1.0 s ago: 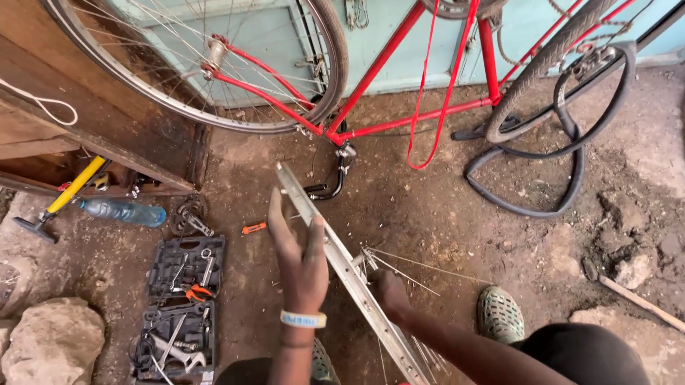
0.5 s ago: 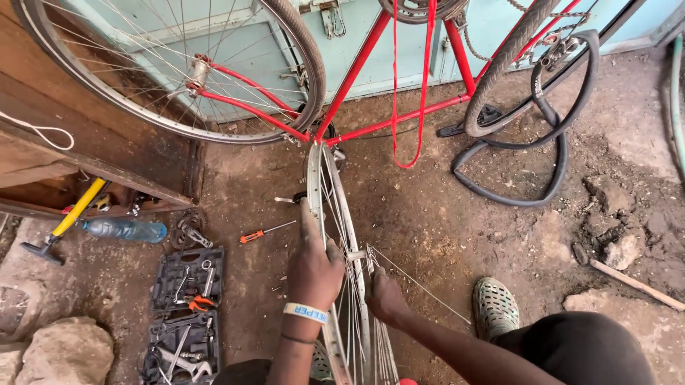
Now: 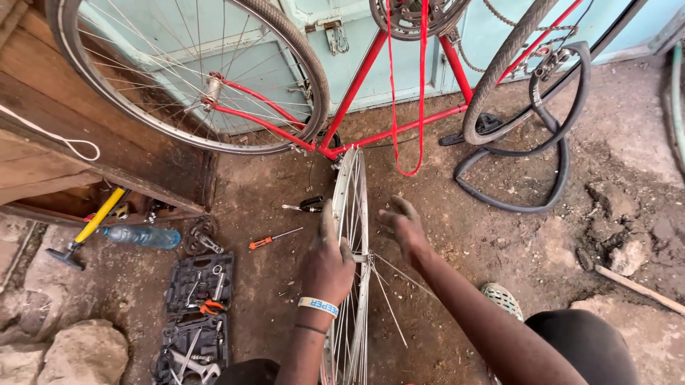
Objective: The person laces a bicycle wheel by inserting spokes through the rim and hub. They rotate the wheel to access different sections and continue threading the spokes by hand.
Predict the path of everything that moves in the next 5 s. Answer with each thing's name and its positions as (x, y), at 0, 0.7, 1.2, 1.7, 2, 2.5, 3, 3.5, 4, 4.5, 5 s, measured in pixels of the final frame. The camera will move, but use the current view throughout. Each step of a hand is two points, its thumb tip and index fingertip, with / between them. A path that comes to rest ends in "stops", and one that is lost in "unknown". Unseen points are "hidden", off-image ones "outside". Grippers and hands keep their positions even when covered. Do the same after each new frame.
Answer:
silver bicycle wheel with loose spokes: (349, 260) (350, 262) (345, 263) (340, 262) (338, 265) (339, 261) (344, 264) (329, 260) (321, 262) (334, 261) (330, 260)
left hand: (338, 245)/(326, 203) (342, 235)/(331, 191) (338, 230)/(329, 188) (326, 232)/(314, 189) (325, 233)/(313, 193) (331, 236)/(320, 194) (339, 244)/(333, 197) (313, 236)/(310, 192) (305, 233)/(304, 190) (309, 241)/(309, 196) (310, 238)/(310, 194)
right hand: (379, 217)/(388, 198) (358, 294)/(376, 282) (355, 318)/(365, 312) (370, 319)/(381, 315) (357, 298)/(362, 306) (374, 275)/(364, 270) (376, 282)/(361, 279) (369, 271)/(348, 274) (366, 227)/(366, 228) (378, 262)/(358, 251) (355, 278)/(346, 278)

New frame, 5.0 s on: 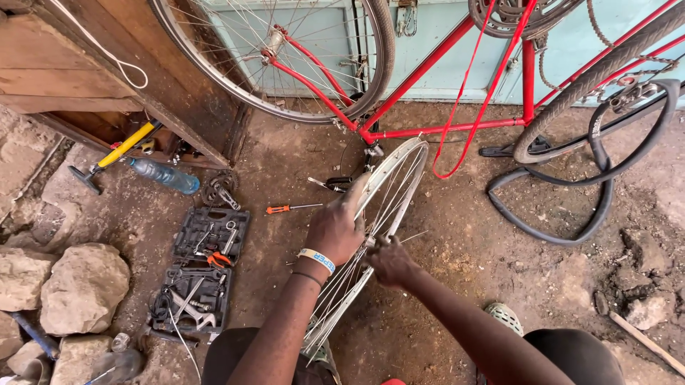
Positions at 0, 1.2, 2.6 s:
silver bicycle wheel with loose spokes: (364, 242) (387, 238) (370, 240)
left hand: (357, 216)/(368, 171) (397, 217)/(402, 188) (373, 213)/(382, 188)
right hand: (379, 265)/(368, 263) (418, 235)/(435, 212) (356, 290)/(355, 276)

